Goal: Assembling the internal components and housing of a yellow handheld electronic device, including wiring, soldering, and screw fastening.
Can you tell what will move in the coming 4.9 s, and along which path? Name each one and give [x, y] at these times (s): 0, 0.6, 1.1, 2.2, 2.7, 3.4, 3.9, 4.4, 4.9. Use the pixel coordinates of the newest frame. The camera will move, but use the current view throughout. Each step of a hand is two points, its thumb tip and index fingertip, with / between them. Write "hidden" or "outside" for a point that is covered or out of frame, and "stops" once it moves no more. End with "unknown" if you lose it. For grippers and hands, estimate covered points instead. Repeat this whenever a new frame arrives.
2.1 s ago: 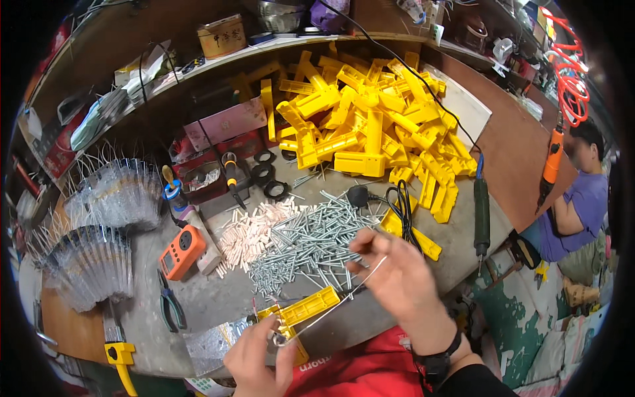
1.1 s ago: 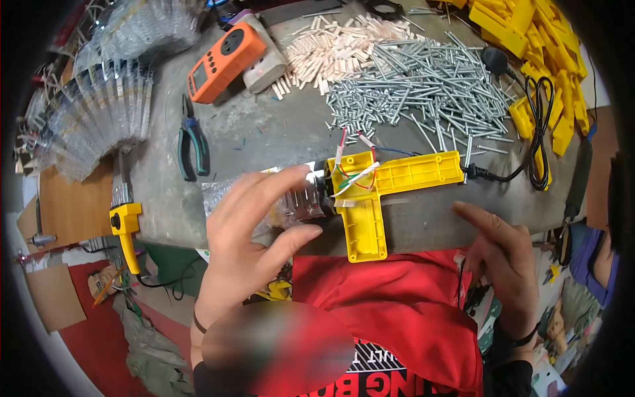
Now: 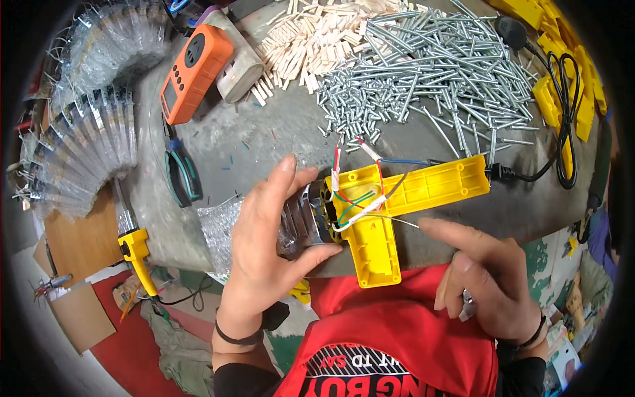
small thermostat switch with metal probe: [467, 304] [472, 310] [480, 295] [403, 266] [399, 310] [399, 315] [368, 263] [372, 257] [376, 256]
left hand: [337, 251]/[283, 157] [336, 246]/[286, 157] [336, 249]/[288, 161] [337, 206]/[329, 161] [345, 205]/[328, 153] [378, 291]/[380, 277] [389, 281]/[379, 271] [384, 281]/[367, 266] [385, 280]/[364, 261]
right hand: [462, 262]/[426, 225] [462, 277]/[420, 240] [465, 256]/[422, 236] [403, 274]/[364, 211] [376, 327]/[372, 247] [385, 327]/[378, 240] [412, 264]/[375, 243] [393, 258]/[395, 242] [414, 259]/[387, 238]

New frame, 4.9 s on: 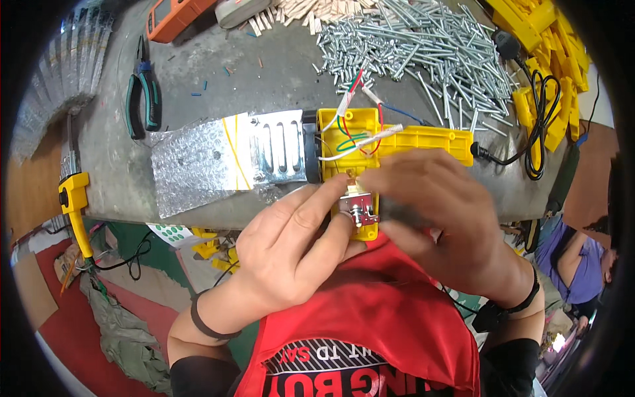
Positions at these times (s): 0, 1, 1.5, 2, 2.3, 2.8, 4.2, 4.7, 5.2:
yellow device body with metal heating plate: [317, 147] [320, 144] [316, 147] [351, 145] stops
black and orange soldering iron: hidden hidden hidden [562, 50] [533, 131] [484, 127] [462, 136] [464, 137] [467, 140]
thin solder wire: hidden hidden hidden [174, 137] [181, 138] [319, 179] [266, 128] [278, 156] [278, 157]
left hand: [354, 243]/[339, 213] [345, 239]/[347, 217] [332, 237]/[355, 208] [167, 156]/[162, 144] [170, 146]/[171, 138] [279, 193]/[294, 172] [324, 128]/[325, 129] [333, 155]/[334, 133] [337, 153]/[335, 132]
right hand: [396, 214]/[379, 178] [400, 197]/[382, 191] outside unknown

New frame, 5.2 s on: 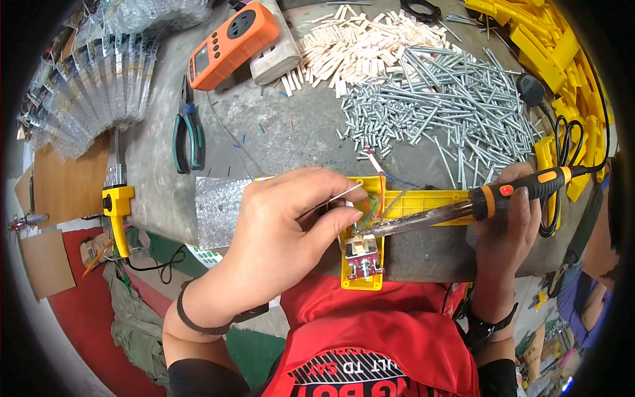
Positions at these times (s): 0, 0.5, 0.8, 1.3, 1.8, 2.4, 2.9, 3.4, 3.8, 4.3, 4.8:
black and orange soldering iron: [478, 202] [493, 207] [494, 206] [497, 209] [498, 211] [498, 210] [488, 206] [487, 203] [485, 203] [482, 203] [489, 204]
thin solder wire: [303, 214] [303, 215] [304, 215] [321, 209] [246, 156] [246, 160] [228, 190] [243, 205] hidden hidden hidden
left hand: [353, 214]/[353, 197] [351, 215]/[353, 199] [351, 215]/[353, 198] [353, 215]/[355, 196] [353, 219]/[358, 197] [350, 225]/[358, 199] [321, 247]/[338, 233] [335, 243]/[347, 214] [292, 146]/[273, 142] [405, 202]/[407, 188] [359, 232]/[360, 205]
right hand: [522, 182]/[501, 171] [538, 181]/[513, 177] [539, 182]/[514, 177] [541, 186]/[517, 182] [545, 189]/[520, 190] [544, 187]/[520, 183] [536, 188]/[506, 177] [536, 186]/[506, 172] [532, 184]/[505, 170] [526, 185]/[499, 171] [535, 188]/[506, 172]

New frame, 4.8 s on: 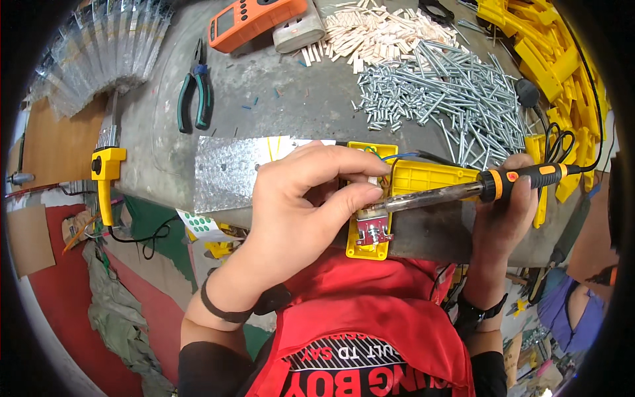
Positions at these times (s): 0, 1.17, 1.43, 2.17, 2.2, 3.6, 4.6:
yellow device body with metal heating plate: [355, 179] [355, 179] [355, 179] [355, 179] [355, 179] [357, 158] [346, 166]
black and orange soldering iron: [487, 186] [546, 177] outside outside outside hidden hidden
left hand: [370, 195]/[373, 168] [367, 194]/[375, 182] [366, 206]/[376, 187] [369, 206]/[377, 191] [369, 208]/[377, 194] [351, 194]/[374, 175] [336, 179]/[347, 157]
right hand: [530, 171]/[503, 160] [581, 169]/[565, 149] outside outside outside [364, 251]/[377, 206] [361, 252]/[373, 213]

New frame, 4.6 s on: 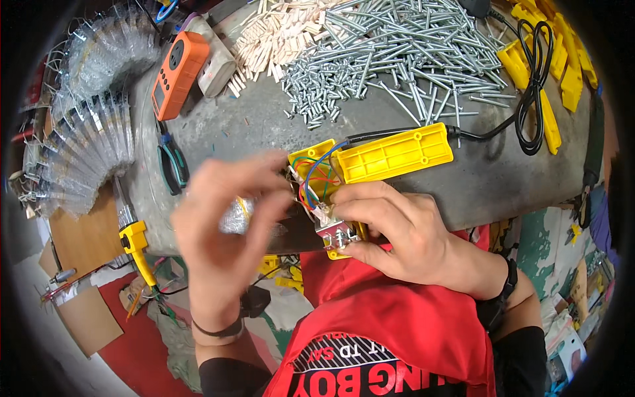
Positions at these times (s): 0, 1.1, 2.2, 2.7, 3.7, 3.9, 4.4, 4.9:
yellow device body with metal heating plate: [301, 177] [321, 171] [302, 181] [306, 178] [310, 183] stops
small thermostat switch with metal probe: [335, 231] [337, 235] [351, 231] [352, 229] hidden hidden hidden hidden
black power cord with plug: [534, 81] [534, 81] [530, 75] [532, 82] [514, 76] [503, 76] [505, 77] [508, 78]
left hand: [285, 198]/[279, 177] [313, 209]/[314, 196] [350, 255]/[341, 207] [346, 245]/[345, 203] [358, 257]/[346, 204] [361, 258]/[348, 206] [363, 255]/[349, 211] [359, 254]/[347, 211]
right hand: [351, 250]/[342, 212] [346, 247]/[344, 217] [474, 135]/[472, 116] [464, 161]/[460, 139] [396, 181]/[370, 156] [371, 187]/[352, 169] [369, 185]/[348, 172] [368, 183]/[357, 173]

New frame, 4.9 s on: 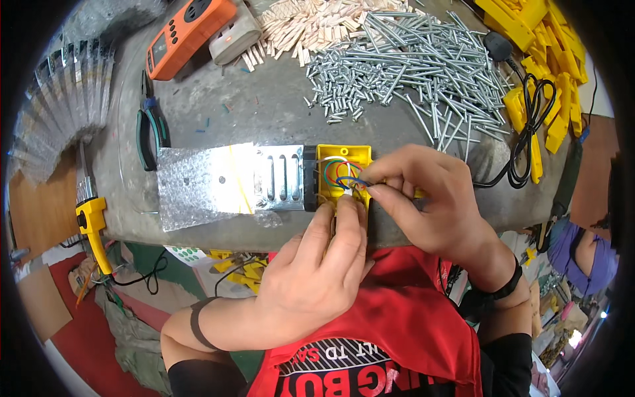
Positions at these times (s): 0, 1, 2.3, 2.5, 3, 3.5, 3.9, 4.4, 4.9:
yellow device body with metal heating plate: [316, 178] [314, 179] [302, 177] [298, 182] [314, 184] [309, 178] [307, 177] [313, 178] [326, 170]
yellow plastic housing cover: [522, 121] [522, 121] [522, 121] [522, 121] [522, 121] [559, 127] [604, 193] [533, 196] [401, 202]
left hand: [351, 257]/[352, 213] [357, 231]/[349, 217] [365, 244]/[362, 200] [359, 240]/[353, 207] [361, 245]/[391, 180] [362, 235]/[397, 184] [354, 244]/[398, 181] [359, 232]/[390, 181] [344, 263]/[346, 217]
right hand: [380, 187]/[374, 175] [374, 195]/[372, 180] [367, 208]/[331, 182] [361, 219]/[324, 189] [554, 162]/[551, 142] [556, 141]/[568, 131] [562, 167]/[557, 144] [469, 156]/[474, 141] [411, 190]/[408, 142]

